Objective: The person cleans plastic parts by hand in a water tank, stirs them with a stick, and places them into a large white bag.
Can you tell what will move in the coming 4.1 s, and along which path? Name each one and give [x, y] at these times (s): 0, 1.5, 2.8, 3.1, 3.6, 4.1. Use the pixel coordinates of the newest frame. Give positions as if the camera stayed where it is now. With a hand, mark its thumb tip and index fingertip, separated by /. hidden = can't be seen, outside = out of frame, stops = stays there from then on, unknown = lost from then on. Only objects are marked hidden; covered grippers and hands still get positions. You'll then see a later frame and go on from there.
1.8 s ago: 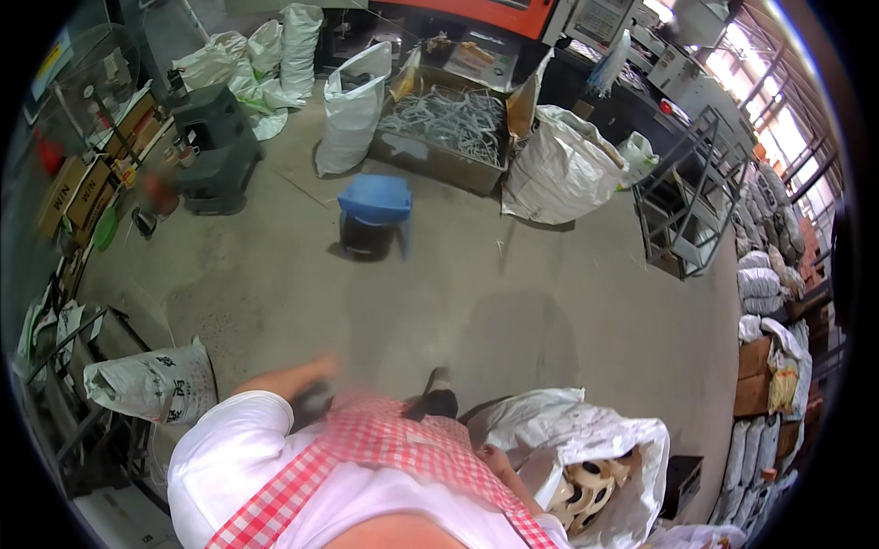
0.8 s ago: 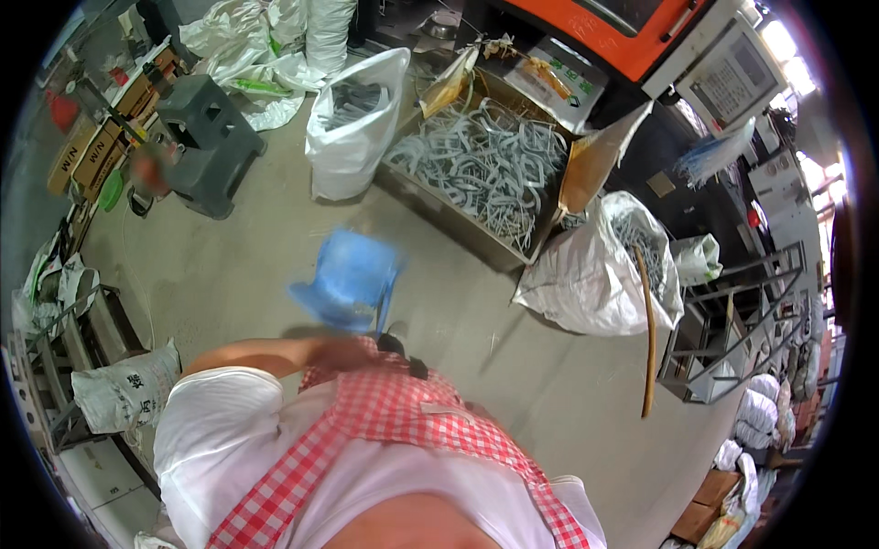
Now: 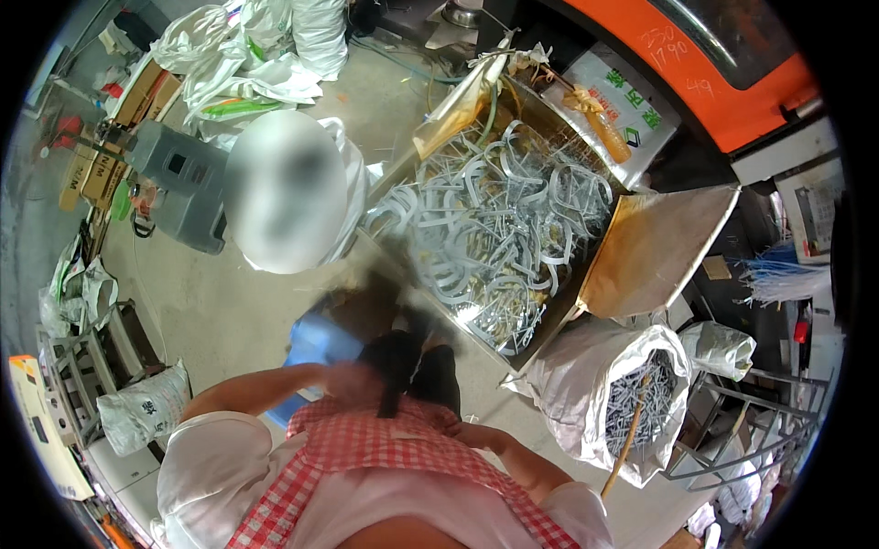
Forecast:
left hand: [363, 402]/[362, 399] [435, 240]/[439, 222] [441, 228]/[446, 213] [442, 211]/[443, 198] [447, 226]/[452, 207] [448, 232]/[453, 211]
right hand: [447, 443]/[439, 443] [440, 247]/[440, 243] [517, 244]/[536, 236] [500, 271]/[517, 254] [529, 225]/[541, 222] [504, 234]/[507, 231]

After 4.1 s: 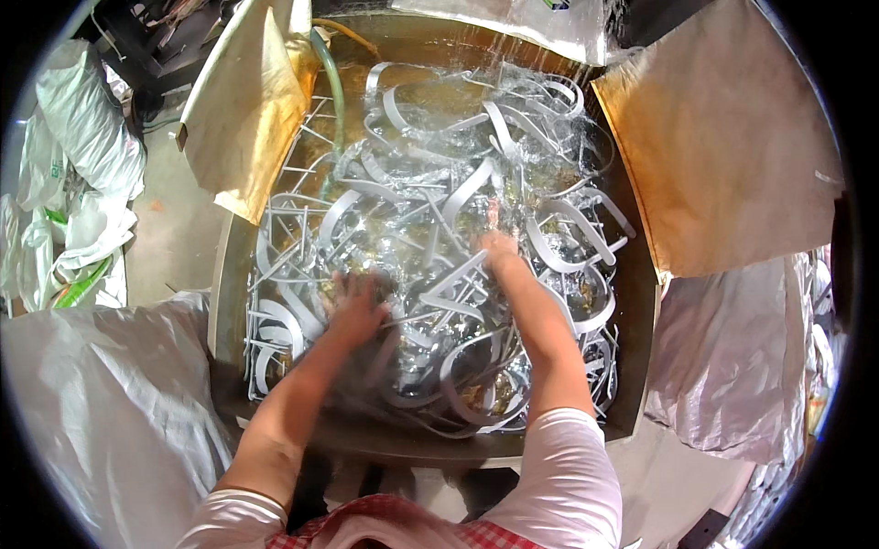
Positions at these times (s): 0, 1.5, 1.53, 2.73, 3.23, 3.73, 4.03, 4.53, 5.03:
curved grey plastic strap: hidden [493, 133] [499, 130] [479, 100] hidden hidden hidden hidden hidden
right hand: [472, 246]/[472, 236] [506, 204]/[508, 194] [522, 191]/[520, 181] [544, 196]/[560, 196] [483, 207]/[505, 214] [505, 240]/[512, 234] [507, 231]/[518, 218] [407, 211]/[414, 179] [424, 260]/[425, 234]

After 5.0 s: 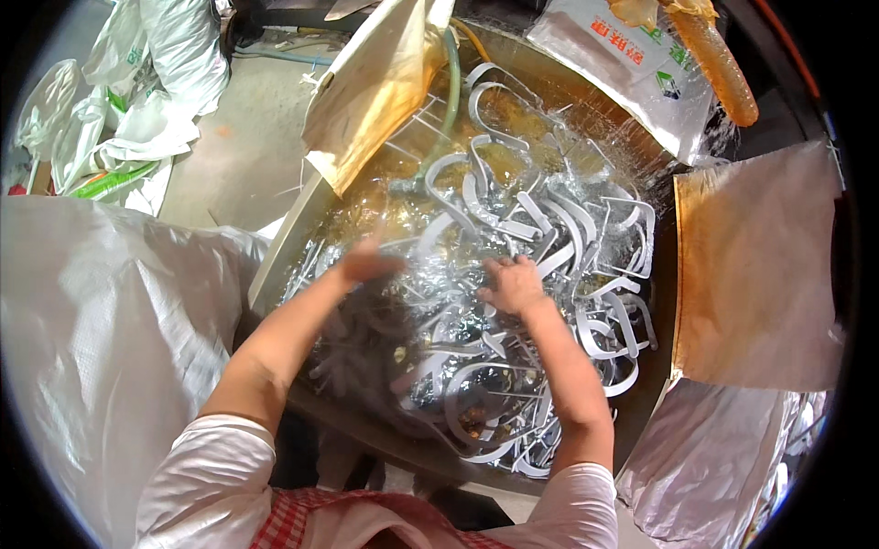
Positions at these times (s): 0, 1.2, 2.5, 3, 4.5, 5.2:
pile of grey plastic straps and sprues: [501, 295] [485, 312] [498, 303] [490, 305] [483, 302] [482, 297]
left hand: [399, 262]/[386, 222] [375, 268]/[369, 263] [408, 173]/[403, 161] [378, 209]/[373, 208] [396, 174]/[395, 186] [385, 197]/[396, 196]
right hand: [482, 287]/[488, 264] [511, 259]/[530, 241] [490, 293]/[486, 254] [485, 292]/[481, 251] stops

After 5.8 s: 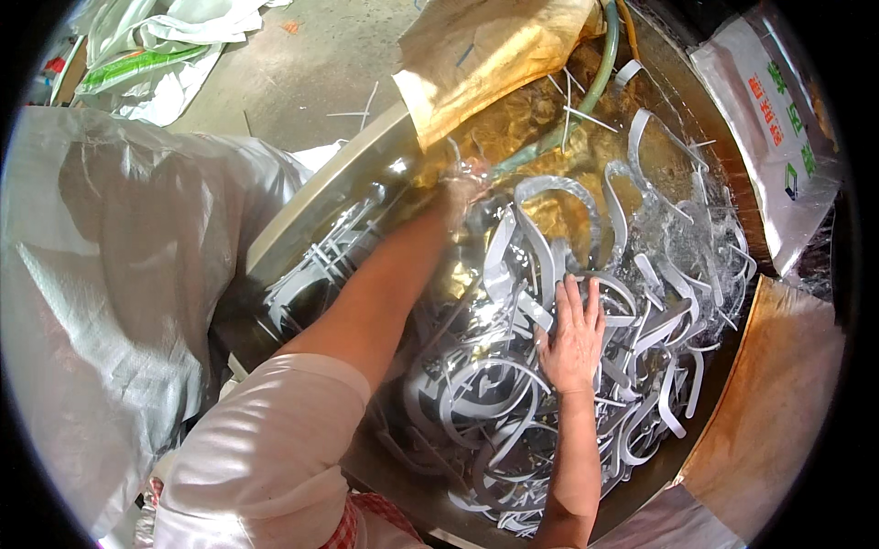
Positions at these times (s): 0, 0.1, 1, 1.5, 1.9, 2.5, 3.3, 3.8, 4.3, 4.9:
pile of grey plastic straps and sprues: [552, 340] [552, 339] [557, 337] [544, 337] [548, 331] [569, 361] stops
left hand: [477, 163]/[490, 162] [472, 167]/[483, 163] [468, 170]/[482, 174] [477, 183]/[480, 178] [471, 193]/[438, 171] [426, 362]/[425, 329] [401, 432]/[396, 407] [406, 422]/[398, 396] [405, 423]/[394, 400] [409, 466]/[406, 422]
right hand: [550, 334]/[569, 291] [546, 331]/[565, 288] [546, 327]/[555, 279] [545, 327]/[560, 290] [521, 323]/[539, 288] outside unknown

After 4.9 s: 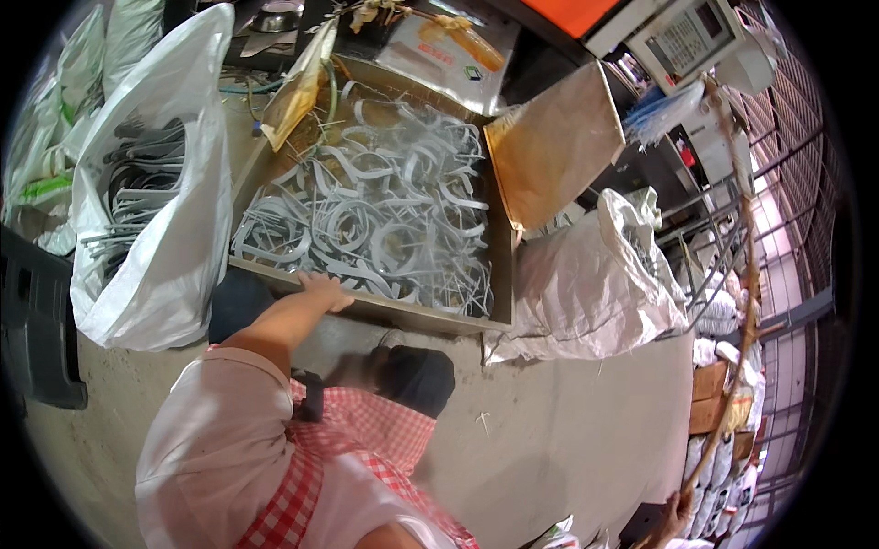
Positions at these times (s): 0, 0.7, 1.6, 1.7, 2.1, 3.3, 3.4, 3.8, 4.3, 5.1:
long wooden stick: [750, 323] [400, 138] [431, 189] [418, 169] [397, 163] [476, 210] [464, 204] [417, 212] [577, 304] [690, 365]
left hand: [348, 296]/[330, 282] [351, 307]/[333, 289] [351, 305]/[336, 288] [351, 306]/[335, 289] [350, 309]/[334, 291] [349, 306]/[333, 287] [350, 306]/[335, 287] [350, 305]/[335, 286] [343, 310]/[334, 283] [352, 308]/[347, 294]
right hand: [670, 493]/[680, 486] [429, 197]/[430, 179] [476, 242]/[469, 223] [462, 226]/[459, 208] [419, 204]/[418, 191] [483, 246]/[487, 231] [473, 241]/[476, 224] [437, 240]/[433, 224] [594, 377]/[602, 357] [676, 349]/[681, 346]

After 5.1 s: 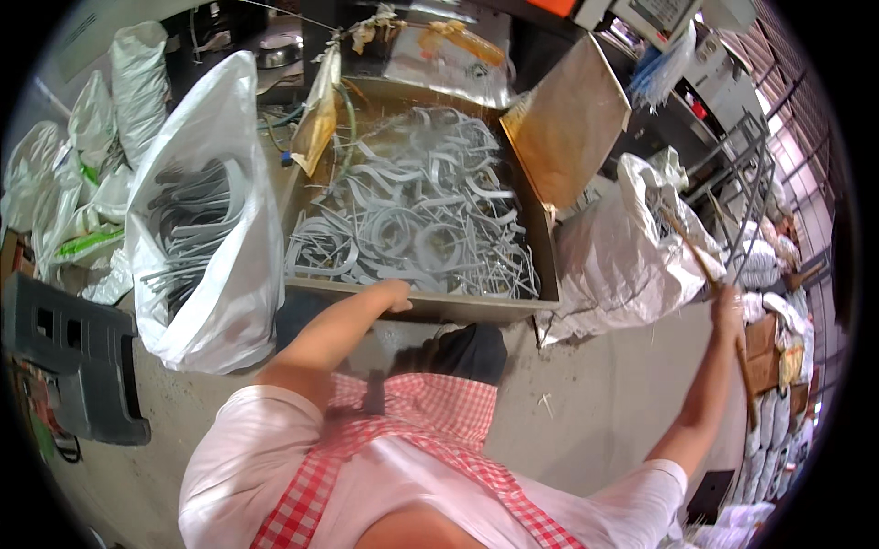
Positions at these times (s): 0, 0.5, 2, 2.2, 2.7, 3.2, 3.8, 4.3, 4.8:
long wooden stick: [728, 309] [711, 302] stops
pile of grey plastic straps and sprues: [419, 213] [419, 213] [415, 207] [418, 206] [420, 166] stops
bunch of curved grey plastic straps: hidden hidden [320, 236] [329, 236] [366, 166] [347, 176] [367, 163] [407, 196] [387, 181]
curved grey plastic strap: hidden hidden hidden hidden hidden [394, 278] [433, 196] [445, 196] [465, 174]
left hand: [401, 308]/[393, 296] [379, 289]/[377, 276] [308, 250]/[308, 240] [334, 238]/[328, 235] [381, 164]/[369, 159] [361, 166]/[358, 169] [400, 178]/[391, 177] [443, 236]/[430, 210] [407, 166]/[403, 165]
right hand: [710, 294]/[714, 290] [576, 284]/[577, 270] [378, 275]/[370, 269] [343, 255]/[345, 253] [432, 201]/[432, 197] [414, 296]/[416, 279] [441, 201]/[437, 204] [456, 182]/[446, 180] [475, 223]/[467, 220]

